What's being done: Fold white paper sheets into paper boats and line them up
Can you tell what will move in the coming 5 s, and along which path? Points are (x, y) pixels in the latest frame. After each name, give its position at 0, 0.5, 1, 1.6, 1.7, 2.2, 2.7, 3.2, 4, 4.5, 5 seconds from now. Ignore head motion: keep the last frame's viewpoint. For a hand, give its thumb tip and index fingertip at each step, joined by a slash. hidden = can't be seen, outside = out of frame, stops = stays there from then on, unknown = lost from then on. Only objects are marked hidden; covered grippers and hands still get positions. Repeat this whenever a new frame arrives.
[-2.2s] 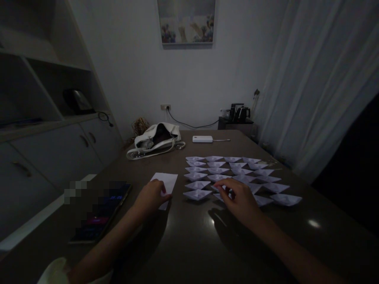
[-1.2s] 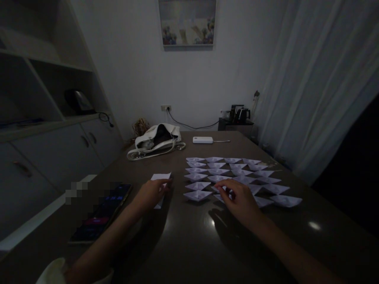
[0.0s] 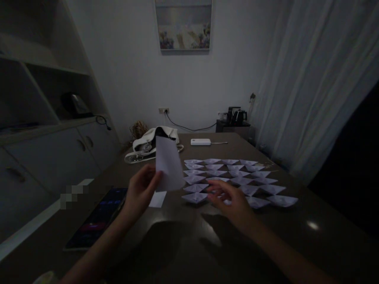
white paper sheet: (169, 164) (198, 199) (197, 220) (195, 218) (195, 218) (195, 218) (193, 217) (192, 222) (192, 224) (192, 216) (187, 227)
left hand: (161, 173)/(161, 173) (189, 194)/(188, 190) (194, 203)/(195, 204) (194, 205)/(190, 208) (194, 205)/(190, 208) (194, 204)/(189, 210) (193, 200)/(189, 205) (194, 204)/(189, 211) (194, 206)/(190, 215) (192, 200)/(188, 209) (196, 204)/(192, 216)
right hand: (208, 194)/(206, 182) (208, 194)/(203, 196) (212, 204)/(203, 211) (204, 198)/(206, 206) (204, 198)/(207, 208) (207, 194)/(213, 208) (210, 197)/(201, 197) (207, 201)/(202, 201) (204, 202)/(202, 204) (202, 204)/(201, 204) (200, 215)/(205, 222)

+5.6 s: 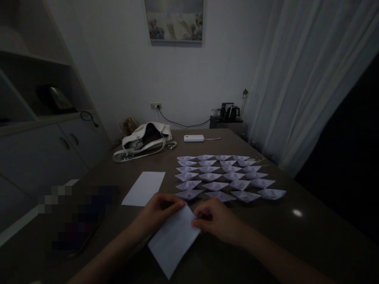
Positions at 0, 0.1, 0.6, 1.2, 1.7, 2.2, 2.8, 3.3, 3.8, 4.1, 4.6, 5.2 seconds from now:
white paper sheet: (175, 238) (176, 236) (189, 224) (188, 208) (185, 250) (201, 215) (199, 220) (192, 222) (191, 220) (192, 217) (190, 220) (194, 212)
left hand: (188, 204)/(185, 211) (187, 203)/(185, 210) (183, 198)/(180, 199) (187, 199)/(183, 216) (192, 215)/(183, 231) (187, 206)/(180, 226) (185, 212)/(189, 213) (190, 208)/(187, 208) (187, 202)/(187, 208) (186, 202)/(183, 212) (190, 203)/(187, 210) (196, 210)/(192, 228)
right hand: (192, 223)/(196, 228) (192, 223)/(195, 227) (196, 201)/(194, 203) (201, 191)/(204, 193) (188, 218)/(192, 222) (211, 182)/(216, 192) (197, 192)/(203, 200) (190, 202)/(194, 210) (192, 201)/(192, 209) (194, 200)/(194, 210) (194, 201)/(194, 211) (200, 194)/(199, 203)

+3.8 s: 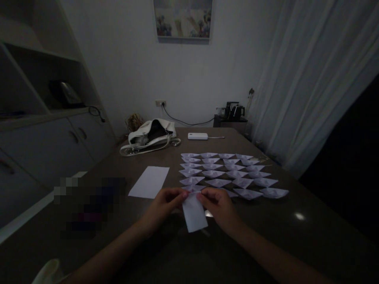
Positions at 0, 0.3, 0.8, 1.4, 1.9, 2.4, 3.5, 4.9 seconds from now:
white paper sheet: (194, 212) (195, 210) (194, 212) (197, 204) (198, 199) (193, 218) (188, 222) (192, 230)
left hand: (191, 195)/(190, 201) (190, 195)/(186, 204) (193, 196)/(191, 203) (199, 203)/(195, 220) (197, 203)/(190, 223) (188, 194)/(183, 217) (181, 213)/(181, 210) (185, 229)/(191, 232)
right hand: (196, 195)/(195, 202) (197, 193)/(197, 203) (197, 195)/(197, 205) (204, 188)/(202, 197) (205, 187)/(205, 196) (197, 200)/(202, 210) (203, 214)/(197, 204) (200, 222)/(188, 216)

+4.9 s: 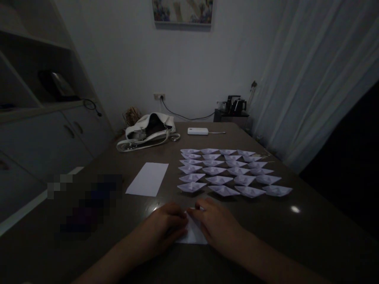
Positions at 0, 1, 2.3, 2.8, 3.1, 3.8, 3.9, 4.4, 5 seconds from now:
left hand: (185, 228)/(190, 231) (171, 235)/(183, 218) (177, 222)/(186, 222) (179, 246)/(194, 230) (186, 249)/(198, 233) (182, 228)/(190, 229) (182, 229)/(190, 230) (182, 229)/(190, 229) (185, 232)/(189, 232)
right hand: (200, 220)/(188, 214) (195, 226)/(187, 212) (196, 225)/(187, 213) (198, 222)/(203, 210) (199, 218)/(198, 215) (195, 239)/(194, 232) (194, 240)/(194, 233) (197, 237)/(195, 232) (196, 238)/(195, 232)

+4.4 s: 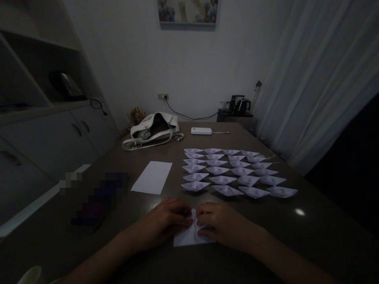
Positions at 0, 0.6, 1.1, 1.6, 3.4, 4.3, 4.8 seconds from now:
left hand: (186, 227)/(194, 227) (189, 230)/(193, 231) (191, 233)/(193, 234) (191, 235)/(191, 238) (187, 226)/(199, 227) (186, 226)/(199, 228) (184, 254)/(198, 227)
right hand: (200, 235)/(199, 231) (200, 236)/(198, 230) (199, 235)/(197, 231) (200, 234)/(199, 231) (202, 225)/(199, 228) (216, 236)/(222, 234) (214, 249)/(200, 230)

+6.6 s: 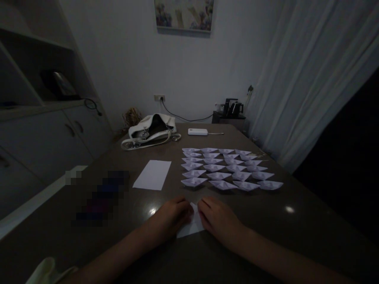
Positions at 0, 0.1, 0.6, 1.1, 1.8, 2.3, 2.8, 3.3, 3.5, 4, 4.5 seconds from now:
white paper sheet: (194, 221) (194, 222) (195, 219) (195, 217) (197, 220) (197, 218) (197, 220) (201, 219) (200, 211) (196, 194) (201, 202)
left hand: (188, 217)/(192, 218) (187, 217)/(194, 216) (191, 221)/(190, 210) (185, 220)/(193, 221) (188, 223)/(185, 227) (188, 226)/(198, 232) (167, 233)/(176, 242) (196, 225)/(196, 223) (196, 217)/(194, 219) (197, 200)/(200, 197) (199, 205)/(200, 195)
right hand: (203, 213)/(199, 213) (204, 213)/(201, 211) (209, 212)/(201, 208) (201, 218)/(198, 220) (207, 224)/(205, 221) (204, 227)/(198, 227) (228, 234)/(212, 229) (225, 225)/(218, 226) (217, 224)/(221, 230) (194, 195)/(192, 194) (199, 195)/(198, 191)

